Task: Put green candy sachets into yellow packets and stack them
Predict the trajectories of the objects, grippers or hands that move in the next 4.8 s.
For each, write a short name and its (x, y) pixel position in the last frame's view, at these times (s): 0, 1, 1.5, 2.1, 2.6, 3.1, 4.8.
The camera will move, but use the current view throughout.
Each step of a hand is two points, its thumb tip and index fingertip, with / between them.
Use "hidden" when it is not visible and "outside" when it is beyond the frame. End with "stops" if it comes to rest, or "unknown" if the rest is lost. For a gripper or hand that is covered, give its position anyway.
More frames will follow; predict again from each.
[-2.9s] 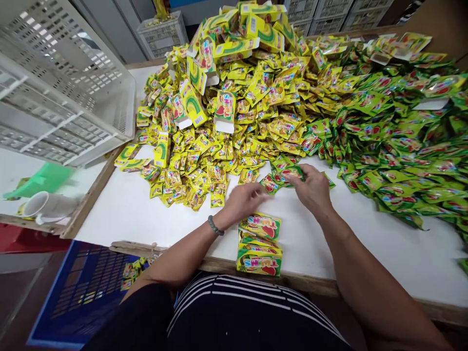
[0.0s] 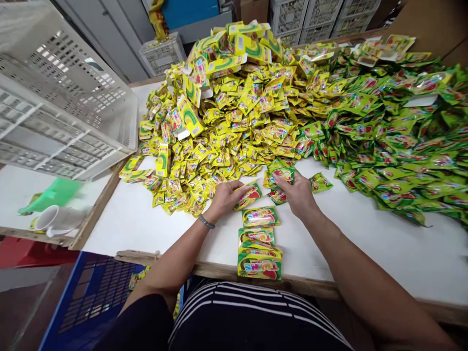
green candy sachet: (282, 175) (268, 184) hidden hidden hidden hidden hidden
left hand: (253, 188)/(245, 195) (260, 191)/(258, 188) (261, 191)/(256, 183) (256, 187)/(248, 176) (261, 192)/(251, 179) (256, 187)/(249, 176) unknown
right hand: (273, 175)/(274, 172) (263, 183)/(266, 182) unknown

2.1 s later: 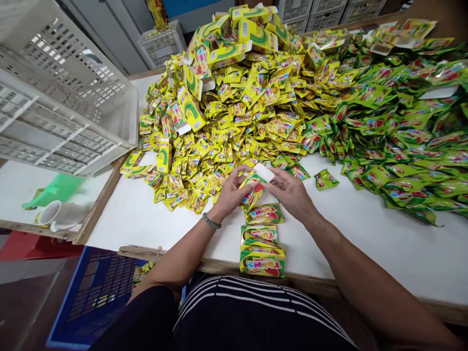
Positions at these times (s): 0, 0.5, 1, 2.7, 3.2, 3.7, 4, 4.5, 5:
green candy sachet: hidden hidden hidden (276, 206) (276, 206) (272, 201) (273, 202) (263, 193) (269, 185)
right hand: (263, 184)/(261, 173) (265, 182)/(267, 183) (264, 186)/(255, 184) (125, 304)/(129, 267) (224, 214)/(219, 200) (271, 201)/(270, 201) (268, 202)/(272, 193) (253, 192)/(259, 189) (263, 186)/(264, 176)

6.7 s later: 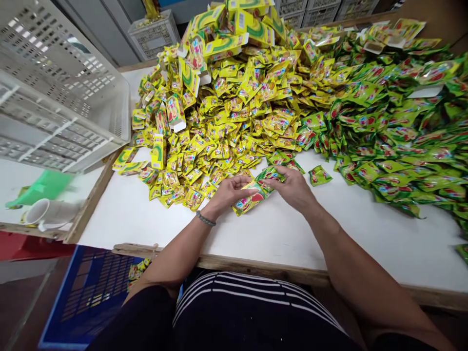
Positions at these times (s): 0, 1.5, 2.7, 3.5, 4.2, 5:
yellow candy packet: (249, 199) (246, 191) (244, 195) (257, 242) stops
green candy sachet: hidden (274, 160) (274, 160) (273, 163) (261, 181) (260, 188)
left hand: (257, 192)/(254, 183) (252, 183)/(247, 173) (249, 182)/(242, 173) (251, 200)/(244, 189) (252, 190)/(243, 184) (216, 165)/(207, 162)
right hand: (263, 176)/(266, 174) (253, 183)/(252, 172) (251, 187)/(243, 176) (272, 166)/(273, 156) (259, 181)/(262, 176) (254, 192)/(259, 188)

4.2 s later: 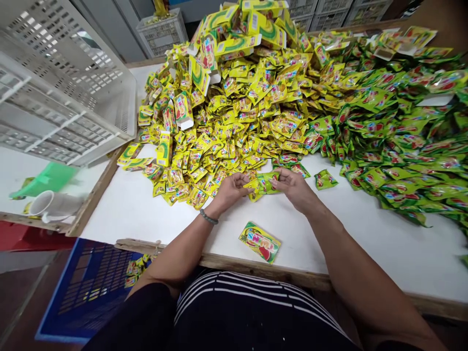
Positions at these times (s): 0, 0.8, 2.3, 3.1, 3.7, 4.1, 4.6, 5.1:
yellow candy packet: (165, 148) (165, 148) (252, 194) (249, 205) (246, 206) (247, 205) (247, 198) (247, 196)
green candy sachet: (268, 182) (266, 189) (275, 177) (263, 185) (259, 188) (256, 189) hidden hidden
left hand: (258, 191)/(248, 185) (223, 164)/(214, 160) (258, 188)/(256, 182) (260, 197)/(258, 187) (258, 199)/(258, 186) (262, 201)/(260, 186) (260, 191)/(250, 173) (254, 186)/(246, 177)
right hand: (266, 182)/(268, 177) (260, 192)/(264, 189) (266, 178)/(270, 180) (263, 184)/(264, 187) (260, 190)/(263, 190) (258, 190)/(261, 193) (255, 189)/(252, 192) (257, 187)/(255, 176)

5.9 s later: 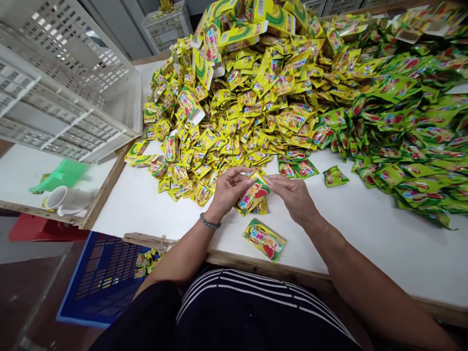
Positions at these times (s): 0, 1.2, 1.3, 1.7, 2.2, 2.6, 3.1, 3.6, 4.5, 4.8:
yellow candy packet: (253, 193) (260, 242) stops
yellow candy packet: (143, 160) (143, 160) (143, 160) (143, 160) (143, 160) (143, 160) (139, 155) (146, 153) (258, 183) (255, 191)
green candy sachet: (287, 170) (283, 171) (281, 175) (265, 185) (272, 180) (265, 184) (270, 192) (267, 191) (290, 165) (281, 174)
left hand: (258, 181)/(251, 173) (257, 198)/(253, 192) (257, 193)/(250, 185) (264, 200)/(255, 191) (260, 184)/(250, 189) (264, 196)/(257, 190) (154, 145)/(140, 147) (150, 150)/(134, 146) (264, 182)/(259, 178) (263, 187)/(257, 181)
right hand: (264, 183)/(257, 184) (283, 169)/(280, 167) (282, 167)/(280, 168) (259, 191)/(263, 184) (265, 184)/(269, 181) (260, 191)/(262, 181) (264, 192)/(269, 190) (261, 192)/(264, 189) (283, 164)/(287, 168) (275, 172)/(282, 176)

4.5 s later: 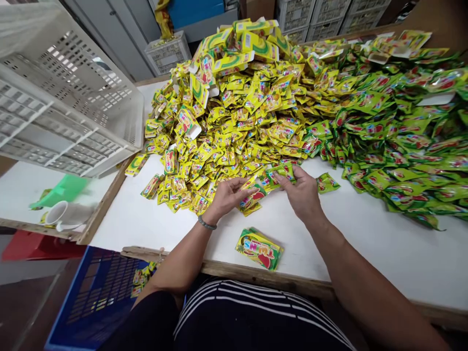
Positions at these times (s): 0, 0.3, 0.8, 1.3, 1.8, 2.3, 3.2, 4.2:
yellow candy packet: (252, 192) (250, 200) (252, 201) (253, 201) (252, 192) (249, 195) (249, 202) (258, 235)
green candy sachet: (282, 175) (274, 183) (272, 187) hidden hidden hidden hidden hidden
green candy sachet: (298, 178) (298, 178) (298, 178) (298, 178) (298, 178) (298, 178) (298, 178) (281, 185)
left hand: (259, 191)/(255, 187) (258, 196)/(253, 191) (257, 194)/(254, 191) (264, 200)/(259, 189) (257, 189)/(247, 177) (254, 189)/(247, 179) (252, 189)/(244, 182) (268, 211)/(264, 211)
right hand: (275, 173)/(280, 177) (269, 181)/(275, 185) (264, 186)/(273, 193) (262, 187)/(262, 183) (265, 182)/(268, 173) (256, 191)/(255, 176) (261, 193)/(256, 190) (275, 184)/(274, 180)

